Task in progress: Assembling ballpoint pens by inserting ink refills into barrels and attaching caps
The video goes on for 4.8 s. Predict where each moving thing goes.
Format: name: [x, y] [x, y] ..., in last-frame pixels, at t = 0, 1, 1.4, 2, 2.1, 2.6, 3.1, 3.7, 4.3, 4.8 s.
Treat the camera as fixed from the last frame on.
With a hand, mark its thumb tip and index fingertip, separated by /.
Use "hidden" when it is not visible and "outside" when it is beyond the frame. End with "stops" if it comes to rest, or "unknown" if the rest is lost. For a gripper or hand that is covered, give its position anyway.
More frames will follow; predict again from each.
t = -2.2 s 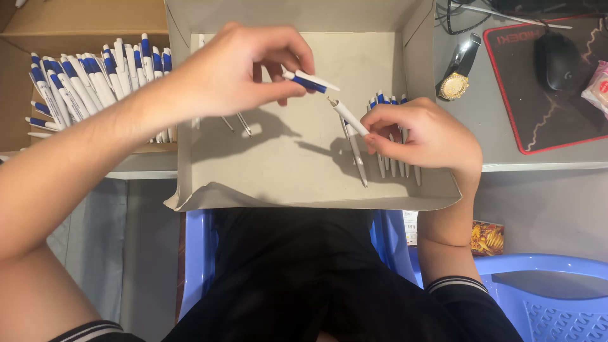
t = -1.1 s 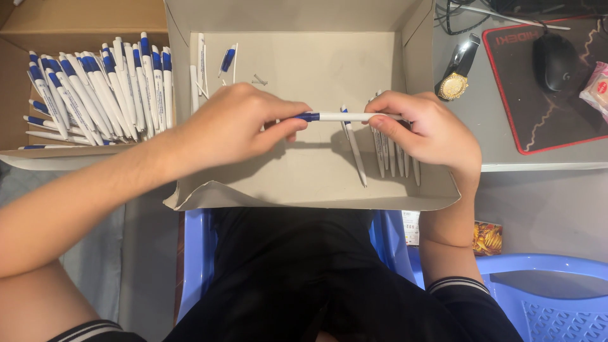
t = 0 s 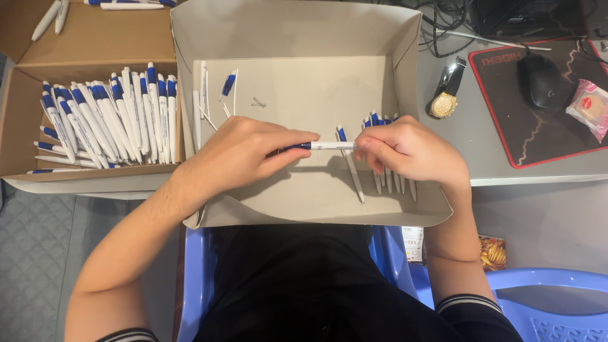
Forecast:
blue pen cap with white clip: [300, 145] [280, 153] [275, 146] [277, 146] stops
left hand: [305, 152]/[319, 141] [284, 156]/[299, 147] [282, 151]/[297, 139] [286, 151]/[299, 138] [286, 151]/[299, 138] [287, 151]/[300, 139] [285, 155]/[298, 152] [287, 159]/[290, 146] [287, 149]/[292, 151] [287, 158]/[290, 147]
right hand: [359, 138]/[363, 163] [353, 154]/[343, 151] [355, 147]/[343, 153] [356, 140]/[374, 173] [356, 139]/[372, 172] [361, 134]/[365, 174] [358, 147]/[345, 147] [359, 141]/[358, 159] [357, 148]/[367, 162] [356, 146]/[379, 169]

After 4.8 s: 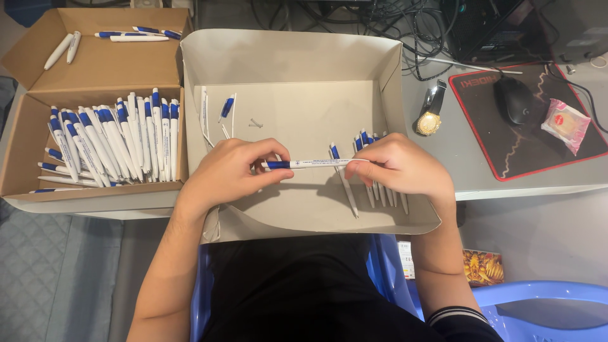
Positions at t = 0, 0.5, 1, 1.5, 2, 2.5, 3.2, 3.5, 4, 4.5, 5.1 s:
right hand: [347, 161]/[370, 183] [348, 156]/[362, 191] [348, 166]/[345, 165] [348, 160]/[345, 172] [346, 157]/[362, 185] [351, 158]/[357, 187] [348, 164]/[343, 172] [348, 164]/[343, 174] [346, 163]/[364, 189] [346, 165]/[351, 174] [348, 163]/[344, 171]

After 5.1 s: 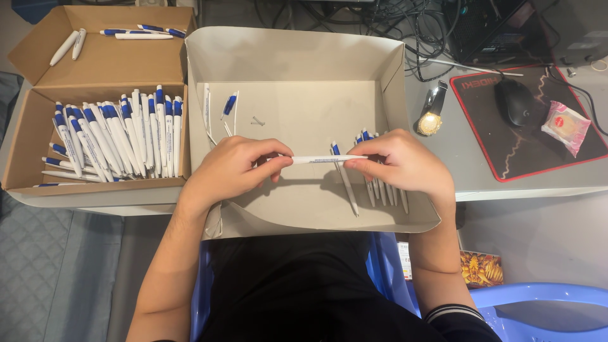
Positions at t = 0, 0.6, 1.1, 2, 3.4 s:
blue pen cap with white clip: [280, 159] [281, 161] [282, 161] [282, 162] [108, 63]
white pen barrel with refill: [329, 159] [328, 162] [328, 163] [329, 163] [122, 113]
left hand: [283, 159]/[293, 164] [286, 170]/[292, 157] [288, 171]/[293, 158] [287, 167]/[294, 165] [111, 75]/[108, 51]
right hand: [350, 160]/[346, 168] [350, 160]/[353, 177] [351, 161]/[356, 182] [347, 166]/[345, 176] [348, 169]/[343, 175]

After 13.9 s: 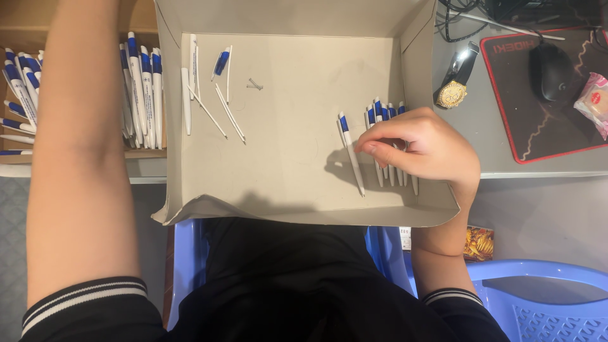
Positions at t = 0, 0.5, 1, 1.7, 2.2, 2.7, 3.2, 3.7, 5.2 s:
white pen barrel: hidden hidden hidden [272, 108] [260, 105] [249, 105] stops
thin white ink refill: [229, 74] [229, 74] [229, 74] [229, 74] [229, 74] [229, 74] [229, 74] [229, 74] [372, 117]
right hand: [367, 143]/[359, 156] [368, 143]/[359, 155] [370, 141]/[361, 152] [371, 144]/[365, 150] [372, 144]/[365, 150] [372, 143]/[366, 150] [373, 143]/[366, 150] [373, 143]/[366, 150] [373, 139]/[371, 145]

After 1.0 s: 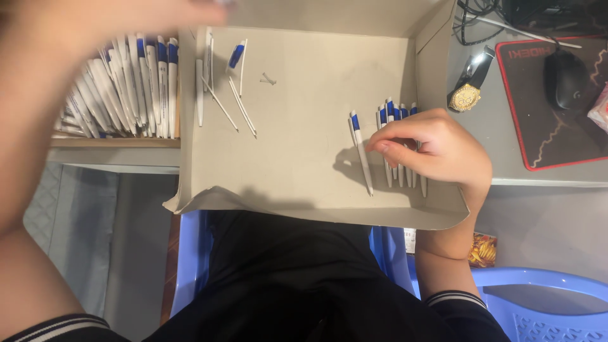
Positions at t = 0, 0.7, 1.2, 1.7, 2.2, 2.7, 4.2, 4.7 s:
white pen barrel: hidden [284, 104] [273, 101] [262, 100] stops
thin white ink refill: [242, 68] [242, 68] [242, 68] [242, 68] [242, 68] [242, 68] [387, 116] [379, 113]
right hand: [380, 141]/[371, 152] [382, 143]/[375, 150] [382, 143]/[375, 150] [383, 143]/[375, 150] [384, 143]/[376, 150] [384, 143]/[376, 150] [383, 139]/[381, 145] [386, 139]/[388, 152]

